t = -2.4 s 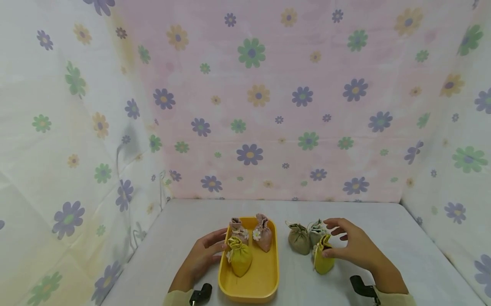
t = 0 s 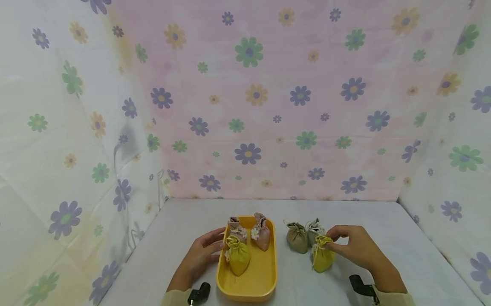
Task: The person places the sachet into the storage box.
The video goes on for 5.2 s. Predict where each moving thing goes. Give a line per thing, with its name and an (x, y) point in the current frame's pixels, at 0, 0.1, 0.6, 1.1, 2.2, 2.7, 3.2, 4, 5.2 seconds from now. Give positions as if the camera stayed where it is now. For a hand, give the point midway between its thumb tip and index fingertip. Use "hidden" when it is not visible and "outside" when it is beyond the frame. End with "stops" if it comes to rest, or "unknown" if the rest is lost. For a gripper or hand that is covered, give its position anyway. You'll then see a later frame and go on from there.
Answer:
yellow drawstring sachet: (322, 257) (321, 256) (319, 256) (317, 253) (296, 235) (287, 237) (273, 241) (262, 249) (262, 257)
right hand: (318, 242) (318, 242) (317, 241) (316, 237) (294, 221) (285, 221) (270, 226) (259, 233) (258, 240)

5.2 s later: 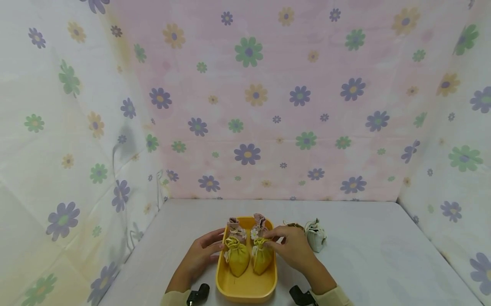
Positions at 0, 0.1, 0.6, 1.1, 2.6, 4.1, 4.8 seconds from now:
olive green drawstring sachet: (295, 226) (295, 226) (295, 226) (295, 226) (295, 226) (298, 240) (297, 240)
right hand: (257, 241) (257, 242) (257, 242) (258, 241) (290, 222) (289, 232) (289, 230)

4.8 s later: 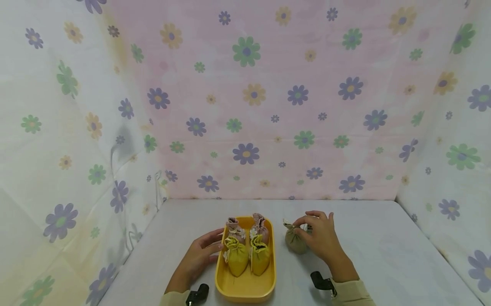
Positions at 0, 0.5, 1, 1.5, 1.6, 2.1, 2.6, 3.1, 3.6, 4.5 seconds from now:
olive green drawstring sachet: (295, 239) (293, 238) (291, 236) (288, 237) (287, 237) (283, 240) (275, 245) (260, 255) (250, 264) (234, 276)
right hand: (288, 229) (288, 227) (286, 223) (283, 222) (283, 223) (279, 224) (271, 228) (257, 238) (243, 249) (228, 265)

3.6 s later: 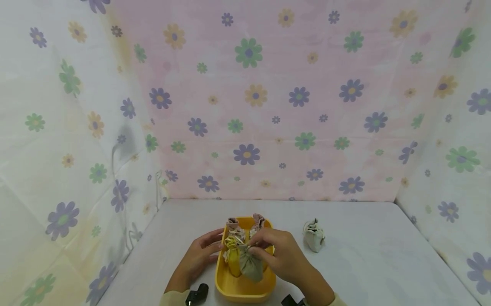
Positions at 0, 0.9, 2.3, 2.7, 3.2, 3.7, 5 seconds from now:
olive green drawstring sachet: (251, 263) (234, 276) stops
right hand: (244, 249) (228, 265) (228, 268) (243, 258) (268, 237) (296, 222) (307, 226)

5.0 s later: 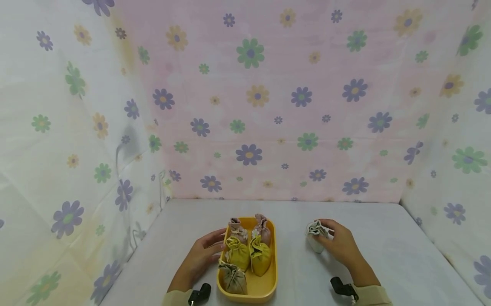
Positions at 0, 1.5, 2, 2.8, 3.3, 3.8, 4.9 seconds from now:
pale mint drawstring sachet: (315, 237) (313, 234) (307, 233) (296, 240) (286, 248) (274, 256) (260, 271)
right hand: (309, 227) (308, 222) (304, 220) (294, 226) (282, 233) (271, 243) (257, 261)

